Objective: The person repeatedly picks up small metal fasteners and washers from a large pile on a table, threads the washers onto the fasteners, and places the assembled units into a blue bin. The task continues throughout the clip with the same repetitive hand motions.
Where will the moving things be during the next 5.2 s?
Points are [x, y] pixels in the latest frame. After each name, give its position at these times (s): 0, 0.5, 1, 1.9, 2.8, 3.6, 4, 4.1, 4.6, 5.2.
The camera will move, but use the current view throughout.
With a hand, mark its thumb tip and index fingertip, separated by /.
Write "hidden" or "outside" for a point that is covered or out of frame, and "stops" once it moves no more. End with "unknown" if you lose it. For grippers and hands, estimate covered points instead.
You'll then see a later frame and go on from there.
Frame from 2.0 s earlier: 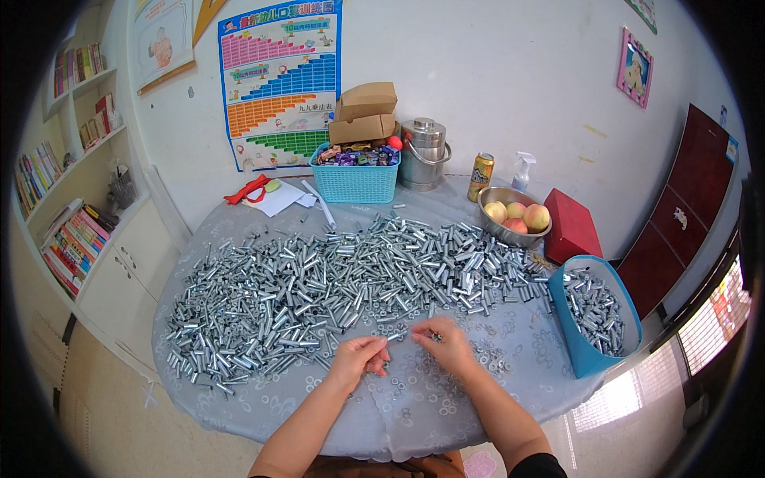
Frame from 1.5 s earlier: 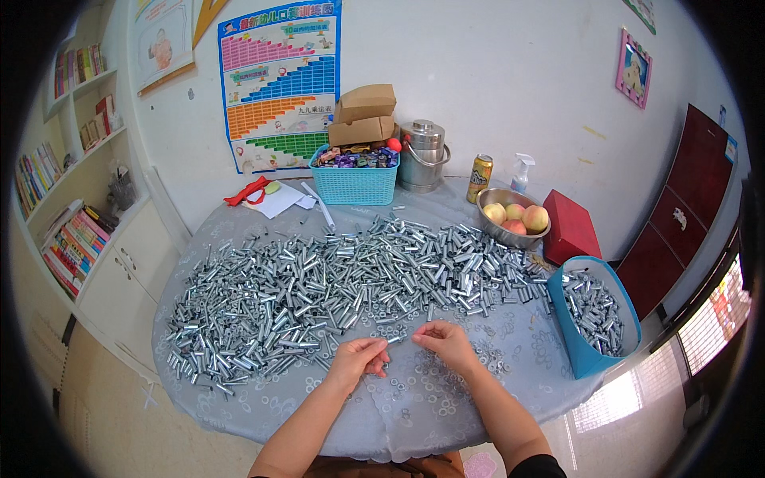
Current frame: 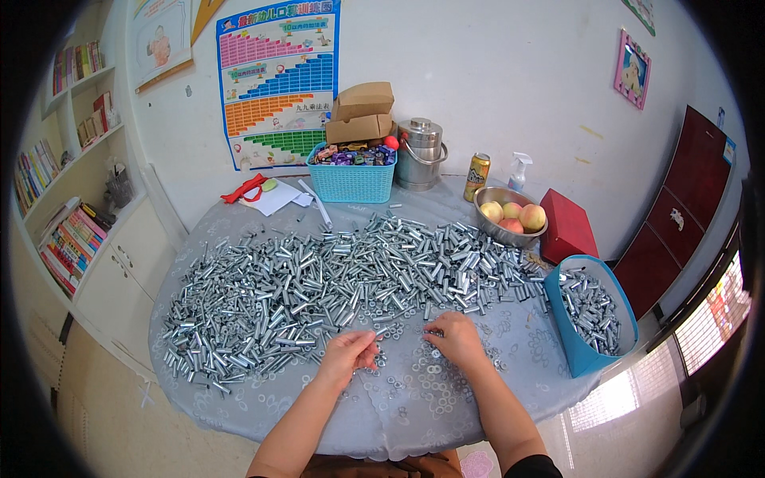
silver sleeved anchor bolt: [379, 333] [392, 340] [391, 342] [386, 336] [538, 263] hidden hidden hidden hidden hidden
small metal hex nut: [424, 333] [404, 336] [402, 341] [396, 334] hidden hidden hidden hidden hidden hidden
silver metal anchor sleeve: hidden hidden hidden hidden hidden [445, 300] [432, 321] [431, 323] [419, 318] [420, 321]
left hand: [369, 334]/[376, 342] [379, 341]/[386, 349] [380, 342]/[387, 352] [374, 336]/[382, 344] [351, 323]/[356, 316] [323, 313]/[327, 305] [315, 321]/[318, 314] [321, 327]/[328, 318] [330, 341]/[334, 339] [337, 341]/[335, 337]
right hand: [428, 337]/[429, 326] [409, 341]/[406, 330] [408, 344]/[406, 334] [418, 342]/[403, 327] [540, 268]/[542, 267] [455, 308]/[452, 299] [428, 324]/[425, 311] [430, 326]/[427, 312] [424, 326]/[423, 312] [424, 322]/[419, 309]

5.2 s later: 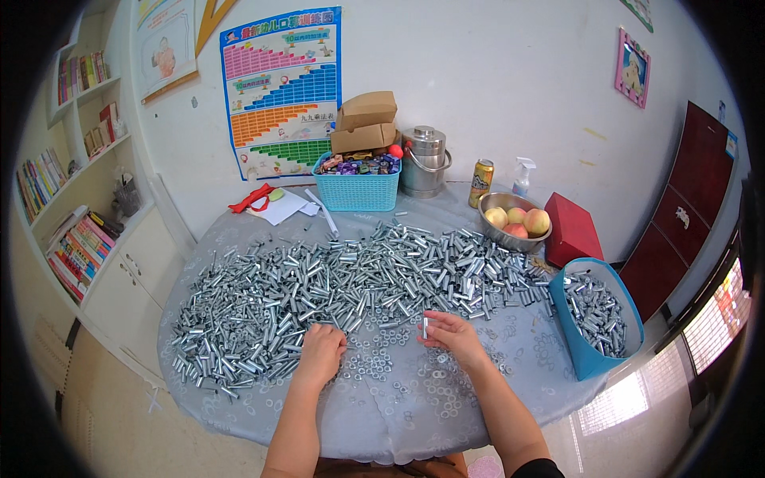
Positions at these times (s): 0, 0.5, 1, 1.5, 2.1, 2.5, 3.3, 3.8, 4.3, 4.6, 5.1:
silver metal anchor sleeve: [426, 327] [410, 341] [396, 356] [401, 346] [390, 341] [390, 342] [393, 344] [396, 349] [394, 346] [392, 346] [387, 333]
silver threaded bolt: [356, 349] [368, 346] [388, 352] [396, 347] [388, 342] [389, 343] [391, 344] [395, 350] [393, 346] [391, 346] [385, 335]
small flat metal washer: hidden hidden hidden hidden hidden hidden [423, 364] [412, 346] [406, 341] [400, 343] hidden
left hand: [343, 348]/[341, 344] [380, 345]/[379, 343] [391, 346]/[395, 341] [390, 348]/[395, 345] [381, 342]/[386, 341] [381, 342]/[387, 341] [383, 345]/[390, 342] [385, 347]/[393, 348] [381, 344]/[389, 351] [379, 343]/[387, 351] [377, 342]/[381, 336]
right hand: [429, 328]/[424, 315] [410, 347]/[405, 336] [392, 361]/[390, 349] [411, 341]/[411, 336] [427, 359]/[428, 350] [425, 362]/[425, 352] [423, 364]/[426, 356] [416, 345]/[415, 340] [410, 345]/[408, 337] [406, 346]/[402, 337] [408, 342]/[408, 334]

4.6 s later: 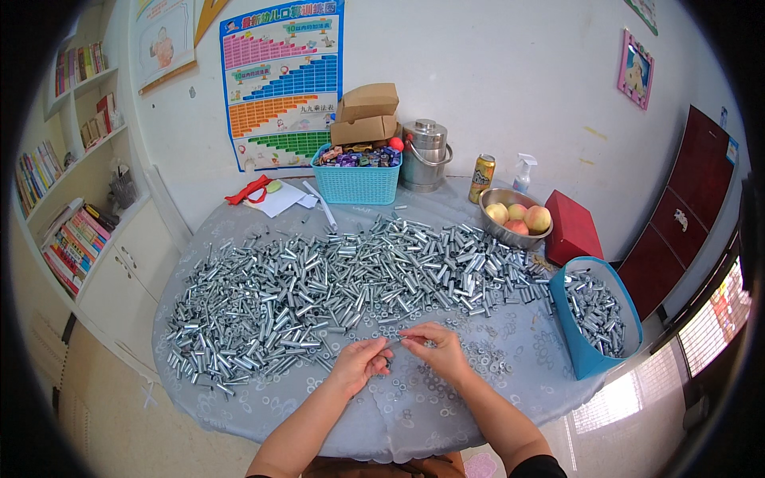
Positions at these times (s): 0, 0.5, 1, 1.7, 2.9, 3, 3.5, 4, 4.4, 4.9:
left hand: [379, 339]/[387, 347] [377, 338]/[381, 331] [375, 336]/[380, 332] [379, 339]/[385, 347] [375, 336]/[381, 345] [376, 336]/[382, 345] [387, 346]/[390, 333] [349, 323]/[354, 314] [340, 320]/[344, 311] [323, 316]/[323, 309]
right hand: [406, 342]/[402, 333] [408, 338]/[408, 330] [403, 350]/[407, 341] [409, 339]/[409, 330] [418, 328]/[409, 335] [419, 327]/[409, 334] [407, 339]/[402, 333] [575, 274]/[580, 275] [583, 290]/[584, 286] [474, 316]/[473, 308]

